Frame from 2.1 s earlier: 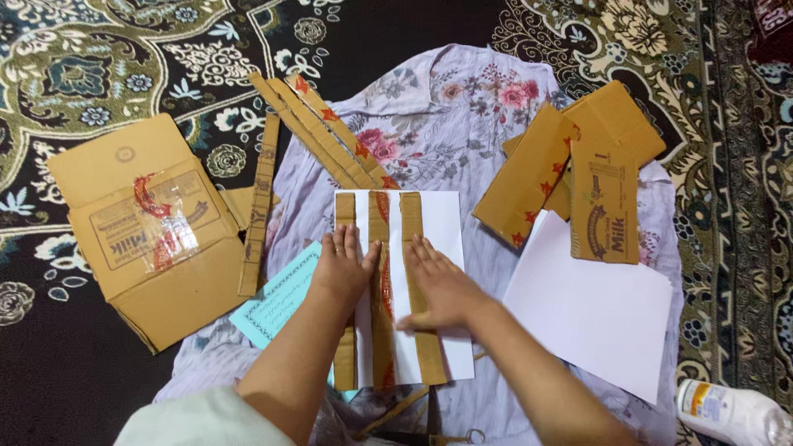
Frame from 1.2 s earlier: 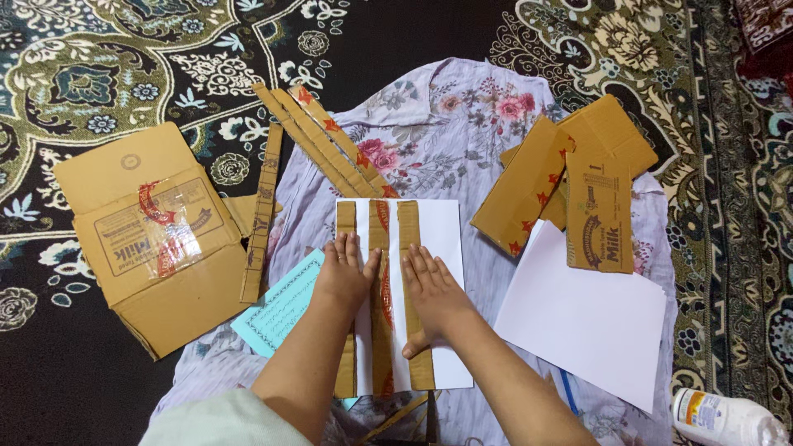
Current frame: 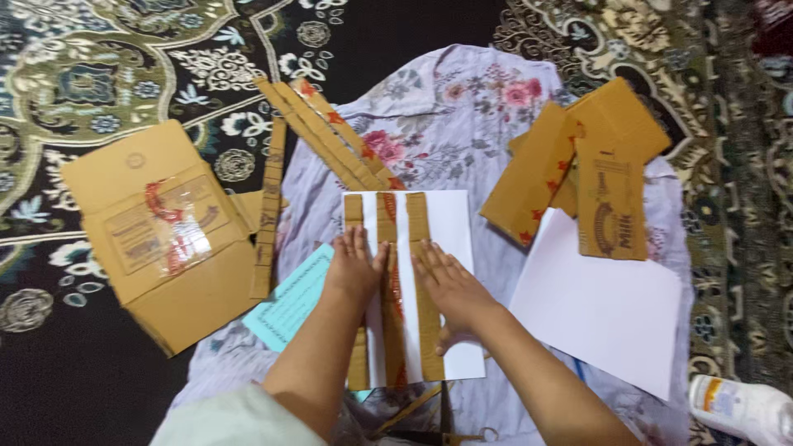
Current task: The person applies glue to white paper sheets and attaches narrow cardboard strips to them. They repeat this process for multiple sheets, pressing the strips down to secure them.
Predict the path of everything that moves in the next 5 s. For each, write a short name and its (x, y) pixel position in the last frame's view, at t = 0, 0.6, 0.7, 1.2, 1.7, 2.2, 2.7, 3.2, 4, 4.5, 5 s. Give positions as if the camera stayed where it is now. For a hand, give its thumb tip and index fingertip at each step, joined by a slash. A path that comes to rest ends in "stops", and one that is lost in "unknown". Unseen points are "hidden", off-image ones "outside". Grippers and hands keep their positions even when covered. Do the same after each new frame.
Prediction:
left hand: (373, 268)/(384, 235) (370, 275)/(386, 236) (374, 271)/(387, 235) (366, 284)/(385, 237) (374, 269)/(385, 233) (371, 278)/(386, 231) (355, 304)/(382, 240) (365, 294)/(398, 240) (368, 287)/(393, 240) (372, 284)/(397, 237) (365, 294)/(396, 238)
right hand: (444, 355)/(414, 252) (429, 347)/(419, 256) (405, 334)/(410, 253) (392, 334)/(398, 256) (388, 336)/(398, 254) (394, 353)/(397, 253) (397, 352)/(400, 252) (386, 336)/(402, 256) (428, 332)/(427, 261) (418, 330)/(426, 259) (416, 330)/(426, 257)

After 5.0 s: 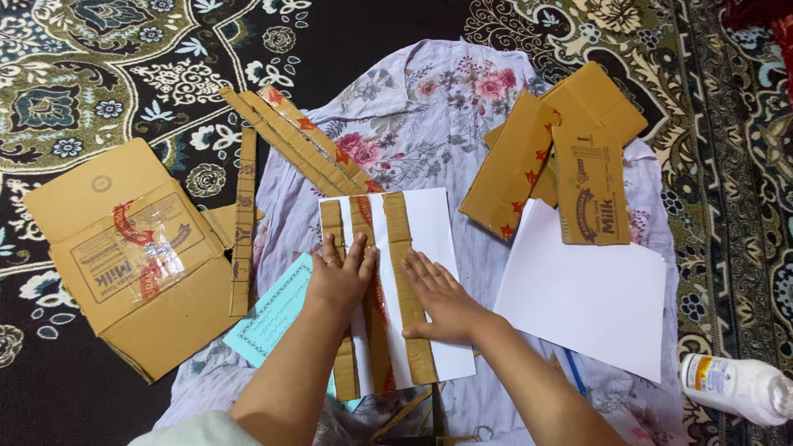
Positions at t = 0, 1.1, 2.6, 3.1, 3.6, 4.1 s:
narrow cardboard strip: (344, 349) (348, 350) (347, 220) (347, 224) (351, 224) (350, 291)
cardboard strip with red tape: (373, 295) (374, 292) (392, 318) (391, 319) (393, 303) (368, 306)
corrugated cardboard strip: (408, 289) (409, 284) (413, 294) (407, 296) (417, 285) (231, 269)
narrow printed cardboard strip: (301, 144) (301, 144) (296, 132) (289, 136) (479, 82) (436, 271)
left hand: (348, 304)/(375, 244) (358, 314)/(399, 263) (382, 294)/(406, 261) (363, 306)/(406, 258) (385, 293)/(409, 262) (330, 323)/(366, 267)
right hand: (403, 335)/(407, 259) (416, 347)/(418, 289) (359, 184)/(365, 180) (347, 182)/(354, 172) (454, 145)/(451, 151) (432, 325)/(439, 318)

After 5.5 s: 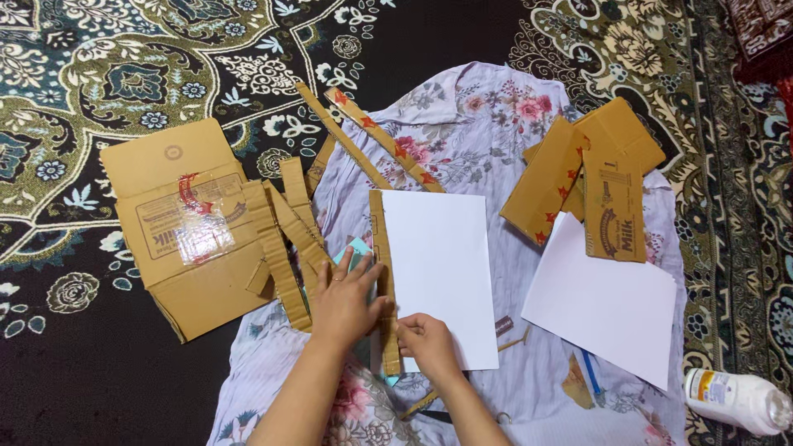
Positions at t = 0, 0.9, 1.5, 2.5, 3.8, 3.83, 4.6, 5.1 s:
narrow printed cardboard strip: (384, 282) (385, 280) (390, 281) (414, 281) stops
white glue bottle: (739, 399) (739, 399) (739, 399) (714, 378) (489, 389) (491, 396) outside outside
blue pen glue applicator: (591, 375) (591, 375) (591, 375) (591, 375) (552, 349) (545, 352) outside outside
left hand: (384, 302)/(381, 264) (380, 325)/(382, 260) (379, 326)/(383, 260) (541, 365)/(548, 325) (459, 394)/(425, 333) (461, 396)/(428, 336) outside/(458, 410) outside/(466, 411)
right hand: (398, 326)/(396, 328) (386, 341)/(398, 340) (385, 342)/(397, 344) (669, 381)/(714, 418) (557, 373)/(567, 370) (557, 375)/(567, 373) outside outside

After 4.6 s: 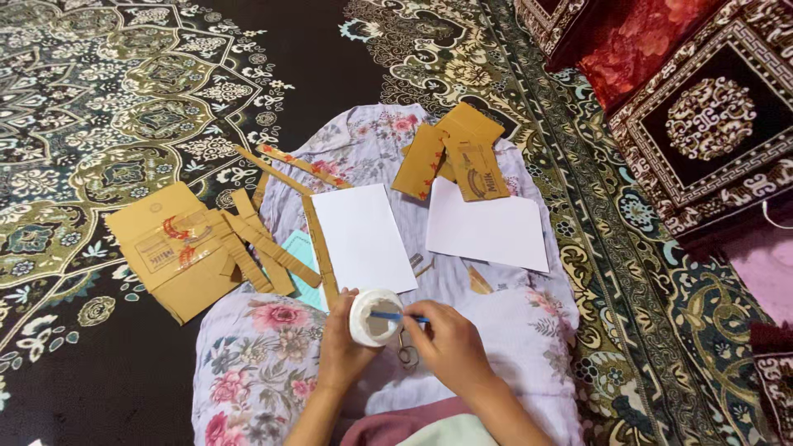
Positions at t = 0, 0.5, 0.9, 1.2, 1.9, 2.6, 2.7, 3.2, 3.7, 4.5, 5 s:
narrow printed cardboard strip: (321, 251) (321, 251) (321, 251) (321, 251) (321, 251) (321, 251) (321, 251) (321, 251) (321, 251) (272, 232) (272, 232)
white glue bottle: (374, 318) (374, 321) (380, 325) (386, 326) (397, 327) (385, 311) (386, 307) (427, 268) (450, 263) (460, 250) (460, 250)
blue pen glue applicator: (399, 317) (387, 318) (393, 318) (402, 322) (418, 328) (423, 314) (428, 311) (471, 273) (459, 247) (337, 207) (339, 210)
left hand: (384, 335)/(349, 295) (381, 340)/(354, 294) (382, 342)/(363, 300) (386, 345)/(372, 302) (390, 344)/(391, 312) (387, 327)/(361, 289) (389, 326)/(360, 287) (438, 290)/(408, 258) (437, 284)/(419, 244) (319, 254)/(303, 229) (323, 243)/(296, 228)
right hand: (409, 322)/(412, 314) (396, 338)/(394, 330) (406, 338)/(402, 332) (408, 344)/(405, 337) (423, 332)/(420, 331) (462, 317)/(451, 318) (467, 316)/(456, 316) (511, 281)/(500, 279) (494, 248)/(482, 249) (356, 204)/(356, 202) (353, 203)/(353, 204)

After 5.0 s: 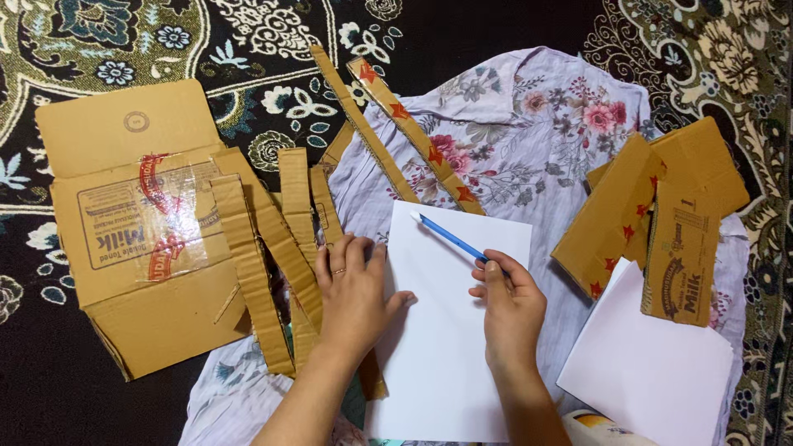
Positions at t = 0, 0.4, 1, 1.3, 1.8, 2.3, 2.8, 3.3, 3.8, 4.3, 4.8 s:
narrow printed cardboard strip: (347, 285) (357, 255) (366, 235) (366, 233) (369, 234) (371, 222) stops
blue pen glue applicator: (451, 238) (475, 236) (484, 249) (489, 250) (490, 253) (495, 257) (498, 259) (498, 259) (500, 259) (581, 359) outside
white paper sheet: (446, 325) (446, 325) (446, 325) (446, 325) (446, 325) (450, 332) (453, 327) (452, 328) (451, 328) (448, 271) outside
left hand: (410, 299)/(377, 247) (415, 255)/(392, 210) (425, 241)/(400, 201) (425, 242)/(395, 197) (424, 243)/(407, 201) (423, 228)/(415, 226) (430, 233)/(438, 211) (423, 235)/(434, 213) (415, 232)/(420, 215) (324, 263)/(327, 258) outside
right hand: (491, 263)/(485, 254) (498, 270)/(491, 261) (502, 285)/(496, 273) (503, 286)/(498, 274) (503, 286)/(498, 275) (505, 287)/(502, 278) (503, 286)/(501, 277) (502, 288)/(501, 278) (505, 286)/(503, 278) (568, 387)/(564, 382) outside

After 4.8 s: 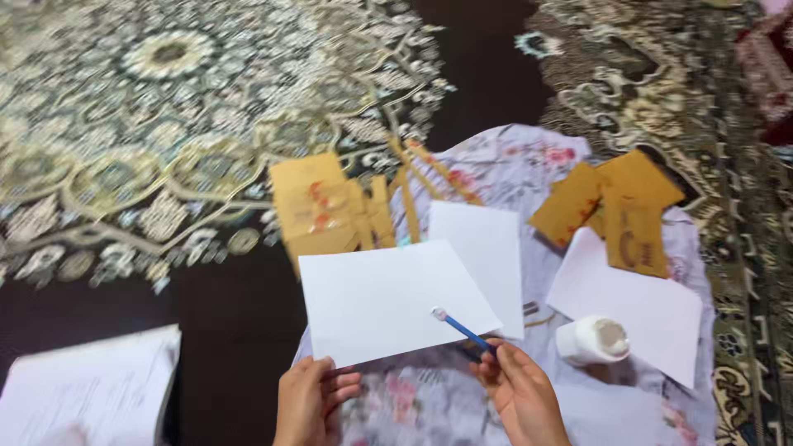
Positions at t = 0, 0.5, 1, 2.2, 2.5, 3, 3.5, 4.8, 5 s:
blue pen glue applicator: (465, 331) (384, 369) (410, 338) (463, 200) (461, 202) (461, 206) (490, 205) (478, 304) (477, 312)
white paper sheet: (390, 301) (368, 300) (329, 286) (278, 286) stops
left hand: (327, 356)/(335, 363) (298, 363)/(310, 382) (242, 331)/(248, 328) (446, 249)/(434, 218) (446, 247)/(434, 218) (446, 246)/(432, 217) (441, 246)/(432, 222) (442, 259)/(427, 223) (443, 258)/(426, 222)
right hand: (508, 350)/(491, 346) (425, 372)/(421, 366) (449, 347)/(441, 345) (473, 200)/(473, 202) (471, 203)/(472, 206) (474, 207)/(474, 211) (509, 218)/(506, 220) (496, 304)/(495, 308) (494, 311)/(495, 315)

